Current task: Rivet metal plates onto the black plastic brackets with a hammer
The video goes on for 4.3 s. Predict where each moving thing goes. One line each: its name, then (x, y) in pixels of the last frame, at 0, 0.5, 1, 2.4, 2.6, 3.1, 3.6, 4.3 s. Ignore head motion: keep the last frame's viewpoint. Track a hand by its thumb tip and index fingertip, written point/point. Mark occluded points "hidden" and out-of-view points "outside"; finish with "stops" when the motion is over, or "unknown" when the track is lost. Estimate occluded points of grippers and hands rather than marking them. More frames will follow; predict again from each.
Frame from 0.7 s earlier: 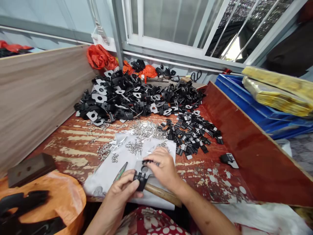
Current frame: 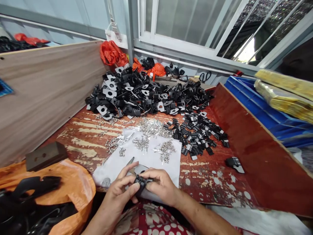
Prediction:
wooden-handled hammer: (131, 161) (131, 161) (131, 161) (131, 161) (131, 161) (146, 178) (142, 188) (153, 170)
black plastic bracket with hole: (140, 178) (139, 171) (141, 175) (133, 170) (134, 172) (113, 207) (119, 202) outside
small black plastic lever: (140, 181) (137, 177) (137, 181) (128, 182) (127, 187) hidden hidden outside
left hand: (142, 182)/(142, 187) (138, 179)/(138, 179) (140, 177)/(133, 189) (128, 173)/(129, 177) (128, 174)/(129, 179) (105, 200)/(112, 195) (113, 186)/(118, 193) outside
right hand: (146, 181)/(137, 180) (156, 151)/(153, 153) (156, 152)/(152, 154) (137, 180)/(134, 187) (134, 183)/(132, 190) (150, 183)/(149, 180) (157, 189)/(143, 179) (147, 174)/(140, 167)

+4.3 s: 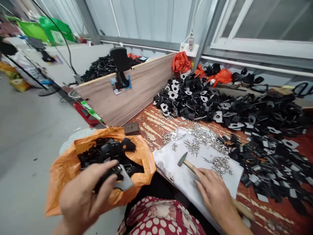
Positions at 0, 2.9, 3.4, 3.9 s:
orange sack of black parts: (102, 166) hidden (97, 176) (85, 175)
brown metal block: (132, 129) (134, 118) (136, 118) (136, 118)
right hand: (198, 179)/(192, 169) (133, 122)/(133, 116) (133, 168)/(135, 170) (128, 157)/(133, 160)

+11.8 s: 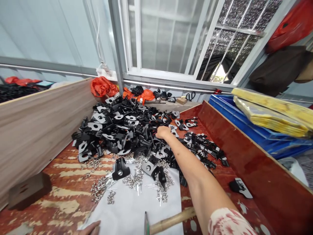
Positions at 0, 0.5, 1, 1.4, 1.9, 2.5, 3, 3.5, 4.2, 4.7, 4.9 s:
black plastic bracket with hole: (160, 176) (160, 176) (160, 176) (160, 175) (142, 210) (126, 226) (142, 229) (149, 220) (127, 221) (122, 228) (125, 227)
small black plastic lever: hidden hidden hidden hidden hidden (194, 182) (178, 198) outside outside outside outside
right hand: (155, 132)/(157, 128) (169, 129)/(168, 131) outside (162, 181)/(162, 167) (153, 205)/(146, 207) (191, 186)/(193, 180) (180, 199)/(173, 194) (156, 220)/(146, 221) (151, 180)/(143, 178) (157, 164)/(154, 165) (150, 172)/(148, 177)

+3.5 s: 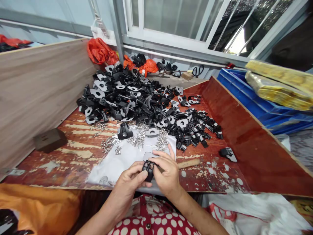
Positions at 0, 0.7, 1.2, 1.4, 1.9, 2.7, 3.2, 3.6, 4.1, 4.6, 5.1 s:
wooden-handled hammer: (182, 165) (182, 165) (182, 165) (182, 165) (182, 165) (182, 165) (182, 165) (182, 165) (182, 165) (168, 169) (160, 184)
black plastic bracket with hole: (149, 164) (132, 165) (128, 168) (130, 168) (134, 169) (126, 168) (125, 167) (125, 167) (126, 169) (122, 181) (119, 192)
small black plastic lever: (148, 170) (128, 170) (124, 173) (126, 173) (129, 175) (116, 175) (114, 175) (117, 177) (115, 183) hidden hidden
thin metal pin: hidden hidden hidden hidden hidden hidden (134, 160) (119, 173) hidden hidden hidden
left hand: (150, 172)/(152, 174) (130, 168)/(131, 172) (126, 172)/(125, 179) (128, 172)/(127, 179) (131, 168)/(125, 182) (119, 171)/(114, 181) (113, 169)/(119, 172) (116, 166)/(121, 171) (118, 170)/(118, 176) unknown
right hand: (154, 163)/(147, 162) (151, 140)/(145, 139) (157, 129)/(155, 131) (151, 136)/(149, 140) (138, 157)/(135, 158) (148, 138)/(146, 140) (137, 160)/(137, 162) (124, 169)/(125, 174) (123, 177)/(120, 185) (170, 169)/(167, 166) (167, 188)/(164, 186)

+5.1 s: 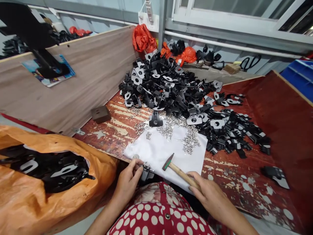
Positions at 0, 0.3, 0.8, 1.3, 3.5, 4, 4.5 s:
wooden-handled hammer: (189, 180) (180, 175) (170, 171) (170, 172) (183, 170) stops
black plastic bracket with hole: (147, 172) (147, 174) (137, 183) (138, 174) hidden hidden hidden
black plastic bracket with hole: (156, 119) (156, 119) (156, 119) (156, 119) (156, 121) (156, 170) hidden
left hand: (145, 169)/(144, 165) (143, 171)/(144, 168) (133, 174)/(138, 171) (133, 160)/(137, 161) unknown
right hand: (193, 186)/(190, 183) (182, 184)/(181, 186) (175, 177)/(168, 169) (175, 177)/(168, 168) (161, 121)/(165, 124) (170, 172)/(170, 173) (250, 156)/(247, 155)

